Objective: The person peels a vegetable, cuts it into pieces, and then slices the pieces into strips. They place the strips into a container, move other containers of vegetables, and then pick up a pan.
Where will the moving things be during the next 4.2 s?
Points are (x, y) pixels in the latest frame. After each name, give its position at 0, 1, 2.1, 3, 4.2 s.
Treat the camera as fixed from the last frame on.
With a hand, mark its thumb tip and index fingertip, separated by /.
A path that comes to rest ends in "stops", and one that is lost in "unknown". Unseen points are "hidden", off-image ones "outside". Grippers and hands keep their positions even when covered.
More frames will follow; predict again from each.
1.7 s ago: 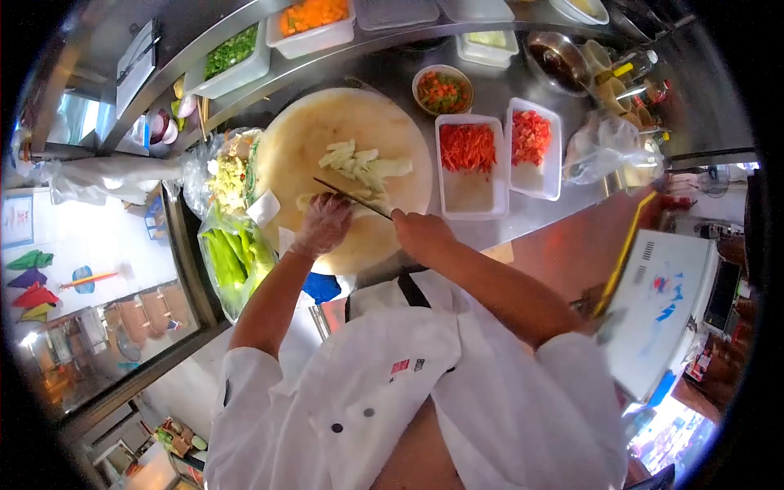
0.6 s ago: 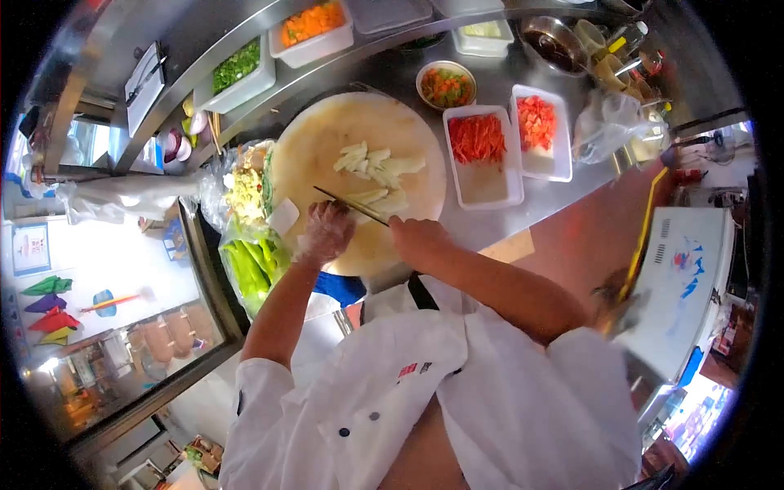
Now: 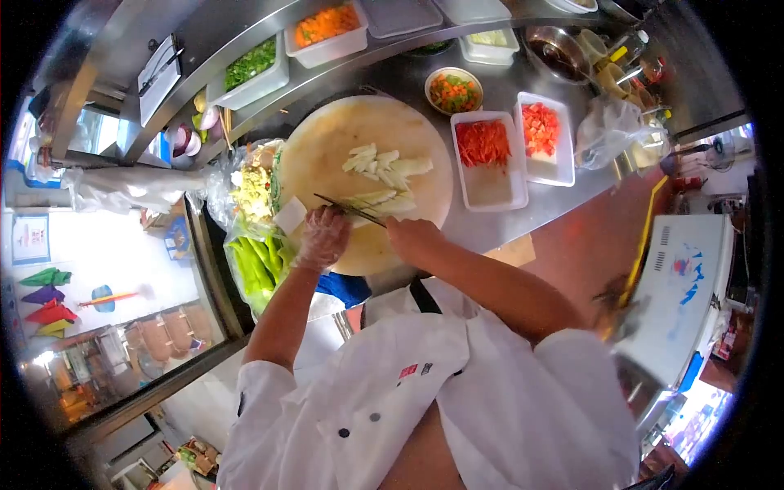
cleaver with wooden handle: (353, 211) (385, 203) (359, 213) (348, 220) (397, 167)
left hand: (347, 226)/(345, 217) (366, 224)/(364, 217) (364, 231)/(364, 223) (352, 240)/(351, 228) (407, 216)/(360, 182)
right hand: (397, 239)/(398, 229) (423, 227)/(428, 221) (410, 242)/(409, 235) (397, 250)/(396, 239) (424, 205)/(431, 197)

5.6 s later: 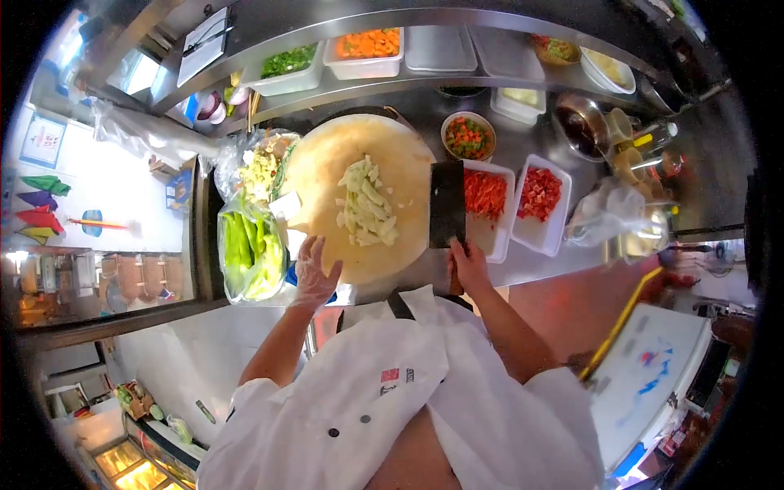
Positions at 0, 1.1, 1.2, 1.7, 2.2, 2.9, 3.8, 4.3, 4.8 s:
cleaver with wooden handle: (447, 211) (392, 217) stops
white tray of red pepper strips: (486, 209) (486, 209) (486, 209) (475, 204) (472, 182) stops
white tray of diced red pepper: (540, 205) (540, 205) (540, 205) (526, 205) (532, 241) (538, 222) (401, 132) stops
translucent plastic bag: (608, 213) (608, 213) (608, 213) (608, 213) (608, 213) (608, 213) (612, 212) (613, 211) (533, 161)
left hand: (337, 262)/(321, 236) (447, 279)/(452, 286) (459, 263)/(467, 272) (457, 244)/(462, 246) (460, 226)/(463, 226) (524, 246)/(518, 247) (569, 219)/(562, 200) (600, 205)/(596, 195) (523, 156)/(512, 151)
right hand: (450, 241)/(451, 253) (541, 257)/(531, 264) (541, 247)/(530, 254) (528, 242)/(525, 249) (544, 281)/(540, 288) (575, 264)/(572, 270) (629, 213)/(640, 198) (635, 192)/(628, 185) (650, 137)/(645, 134)

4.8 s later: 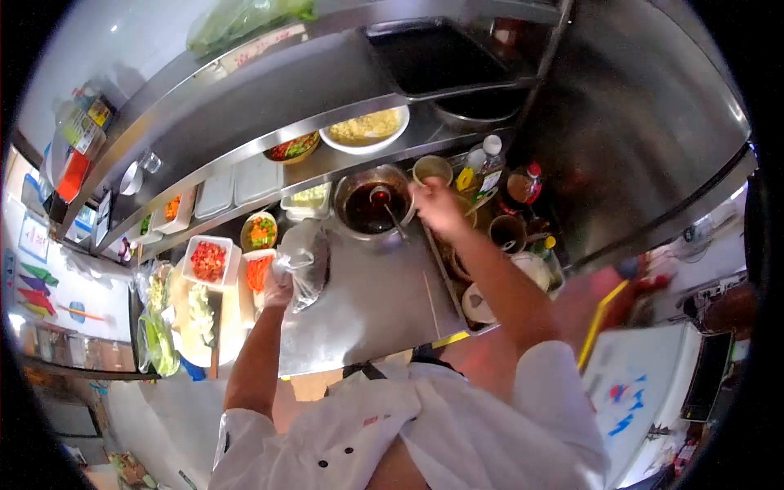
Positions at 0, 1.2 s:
translucent plastic bag: (303, 261) (284, 277)
dark round metal pan: (477, 108) (431, 213)
left hand: (280, 263)/(283, 257) (300, 376)/(301, 368)
right hand: (409, 186)/(419, 181) (495, 226)/(495, 231)

